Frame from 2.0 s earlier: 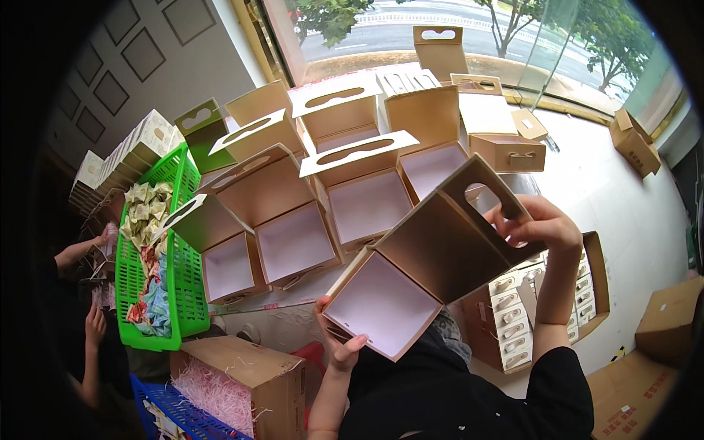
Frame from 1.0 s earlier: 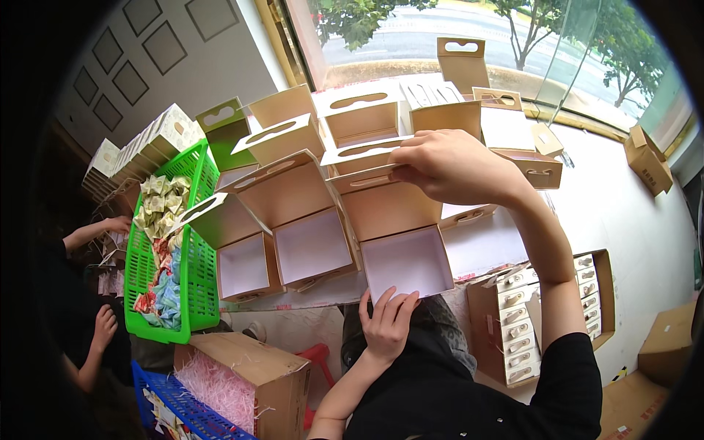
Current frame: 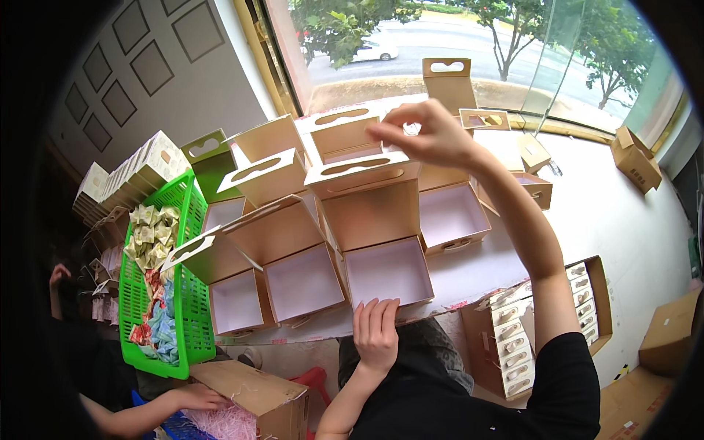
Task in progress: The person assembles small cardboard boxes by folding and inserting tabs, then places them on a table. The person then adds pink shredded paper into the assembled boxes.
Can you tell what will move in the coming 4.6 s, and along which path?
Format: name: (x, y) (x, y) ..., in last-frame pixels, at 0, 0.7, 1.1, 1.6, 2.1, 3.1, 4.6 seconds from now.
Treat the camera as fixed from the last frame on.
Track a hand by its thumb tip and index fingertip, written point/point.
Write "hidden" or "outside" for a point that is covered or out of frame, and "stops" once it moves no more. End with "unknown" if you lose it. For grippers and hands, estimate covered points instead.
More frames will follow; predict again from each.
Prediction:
gold and cream gift box with handle flap: hidden (404, 143) (400, 142) (460, 65) (431, 341) (410, 333) (438, 330)
left hand: (392, 310)/(394, 301) (402, 314)/(400, 304) (403, 314)/(400, 303) (421, 337)/(406, 314) (421, 372)/(405, 324) (370, 368)/(367, 328) (372, 371)/(374, 328)
right hand: (374, 138)/(383, 142) (393, 141)/(404, 128) (393, 138)/(401, 121) (487, 51)/(494, 31) (465, 349)/(460, 270) (476, 293)/(468, 293) (532, 281)/(557, 233)

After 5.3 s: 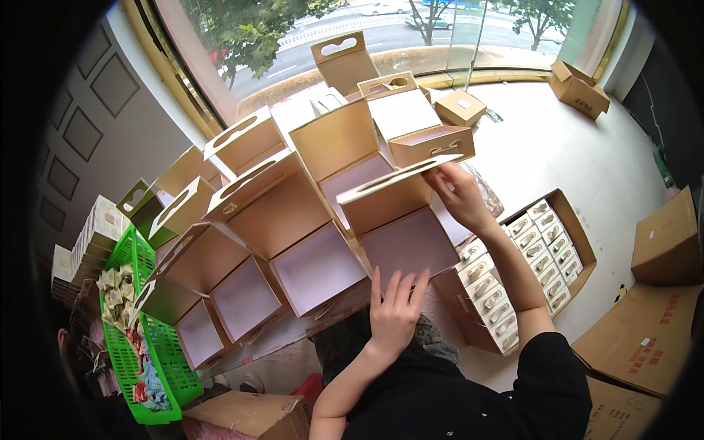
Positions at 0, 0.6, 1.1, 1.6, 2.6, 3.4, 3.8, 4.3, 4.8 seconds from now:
gold and cream gift box with handle flap: (398, 225) (396, 222) (392, 216) (384, 203) stops
gold and cream gift box with handle flap: (418, 129) (422, 132) (396, 117) (378, 109) stops
gold and cream gift box with handle flap: (328, 101) (328, 101) (328, 101) (328, 101) (298, 56) (420, 293) (415, 306) (406, 303) (435, 321)
left hand: (419, 293)/(423, 273) (410, 285)/(415, 273) (408, 282)/(414, 266) (413, 280)/(411, 267) (419, 268)/(423, 252) (424, 324)/(379, 270) (410, 333)/(369, 283) (406, 340)/(364, 299) (389, 337)/(371, 285)
right hand: (432, 174)/(426, 164) (448, 184)/(442, 181) (418, 157)/(410, 150) (374, 78)/(369, 73) (293, 46)/(297, 13) (459, 288)/(452, 225) (465, 291)/(469, 257) (461, 237)/(455, 240) (497, 309)/(502, 294)

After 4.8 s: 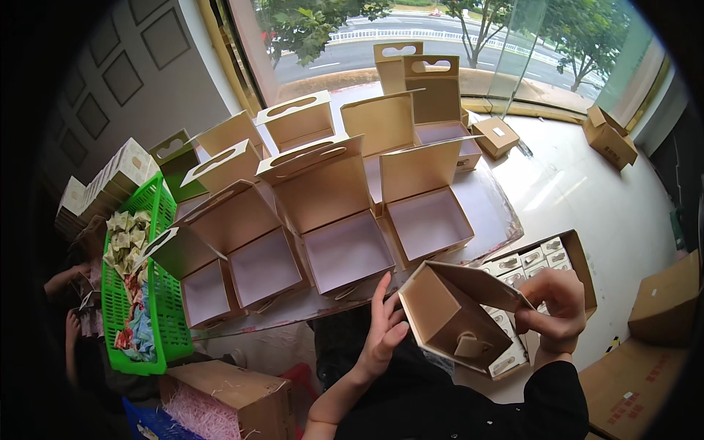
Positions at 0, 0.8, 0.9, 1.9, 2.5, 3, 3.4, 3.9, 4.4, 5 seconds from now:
gold and cream gift box with handle flap: (456, 313) (487, 303) (483, 298) (492, 177) (482, 181) stops
bunch of pink shredded paper: hidden hidden hidden hidden hidden hidden (203, 397) (192, 406) (159, 410) (251, 373)
left hand: (405, 327)/(393, 277) (449, 361)/(451, 290) (451, 358)/(447, 286) (388, 332)/(391, 319) (208, 389)/(197, 387) (224, 390)/(223, 389) (213, 399)/(214, 398) (199, 406)/(195, 408) (173, 415)/(169, 419) (247, 386)/(237, 369)
right hand: (513, 312)/(519, 298) (542, 203)/(569, 167) (545, 220)/(568, 189) (509, 148)/(498, 152) (452, 280)/(447, 281) (419, 310)/(410, 314) (409, 309)/(400, 313) (379, 322)/(369, 326) (356, 319)/(348, 326) (232, 370)/(195, 335)

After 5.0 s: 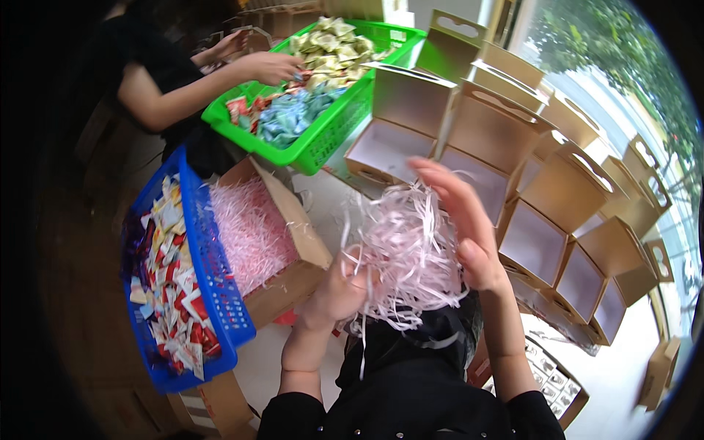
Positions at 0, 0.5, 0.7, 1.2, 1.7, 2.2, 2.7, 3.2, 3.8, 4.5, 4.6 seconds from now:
bunch of pink shredded paper: (405, 253) (413, 227) (436, 227) (385, 116) (401, 143) (398, 140) (414, 152) (403, 152) (392, 152) (386, 152) (385, 151)
left hand: (381, 258)/(387, 235) (423, 249)/(410, 205) (437, 260)/(447, 224) (367, 126)/(369, 122) (382, 162)/(377, 140) (393, 176)/(400, 137) (384, 169)/(403, 144) (380, 138)/(387, 117) (278, 184)/(256, 175) (380, 166)/(373, 166) (382, 167)/(376, 167)
right hand: (455, 244)/(422, 174) (420, 212)/(398, 210) (438, 203)/(418, 198) (444, 226)/(424, 224) (429, 166)/(440, 152) (393, 165)/(393, 159) (519, 71)/(523, 55) (399, 145)/(384, 116) (398, 190)/(434, 140) (396, 156)/(391, 154) (401, 166)/(394, 161)

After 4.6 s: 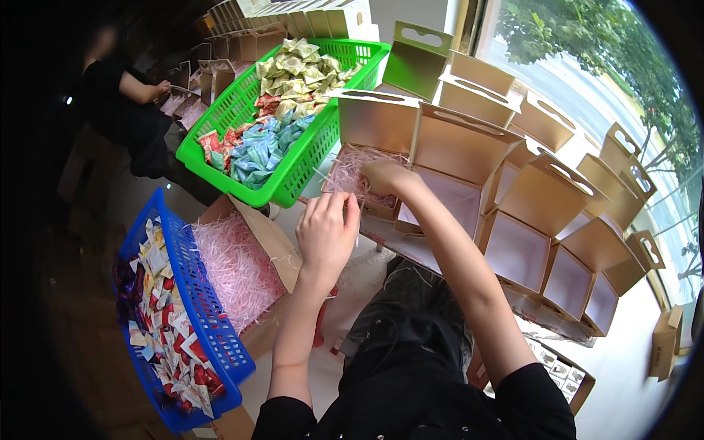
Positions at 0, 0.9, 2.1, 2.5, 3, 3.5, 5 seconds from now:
bunch of pink shredded paper: hidden (241, 262) (303, 251) (312, 248) (289, 269) (351, 228) (457, 208)
left hand: (352, 199)/(346, 199) (243, 270)/(246, 267) (272, 291)/(262, 282) (236, 273)/(239, 264) (284, 234)/(281, 217) (335, 249)/(353, 217) (429, 230)/(441, 185)
right hand: (373, 189)/(366, 183) (354, 197)/(355, 184) (297, 224)/(292, 232) (308, 209)/(295, 229) (281, 225)/(262, 231) (335, 214)/(318, 209) (456, 192)/(457, 183)

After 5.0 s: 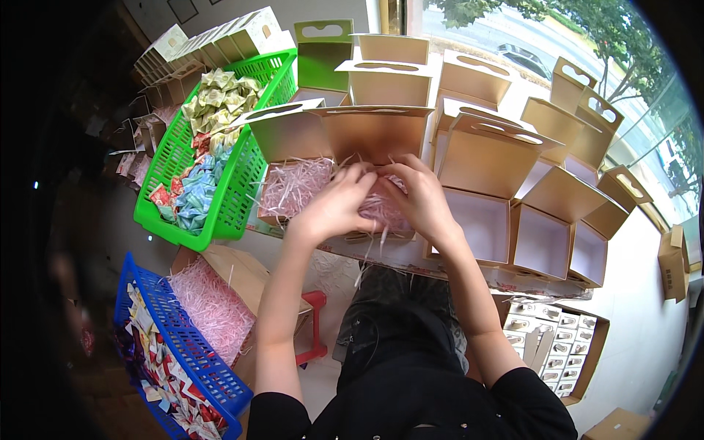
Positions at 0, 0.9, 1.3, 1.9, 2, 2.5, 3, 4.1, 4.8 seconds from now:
bunch of pink shredded paper: hidden hidden (240, 305) (220, 307) (212, 309) (201, 304) (228, 281) (252, 260) (316, 267)
left hand: (373, 224)/(375, 176) (258, 314)/(245, 295) (251, 309)/(252, 309) (210, 326)/(201, 305) (198, 328)/(187, 305) (200, 306)/(192, 294) (253, 316)/(240, 306) (214, 280)/(208, 271) (273, 252)/(318, 235)
right hand: (388, 179)/(387, 170) (349, 229)/(346, 214) (345, 239)/(344, 226) (305, 268)/(305, 259) (292, 276)/(287, 264) (212, 327)/(185, 295) (229, 271)/(225, 261) (243, 252)/(236, 244) (334, 270)/(305, 246)

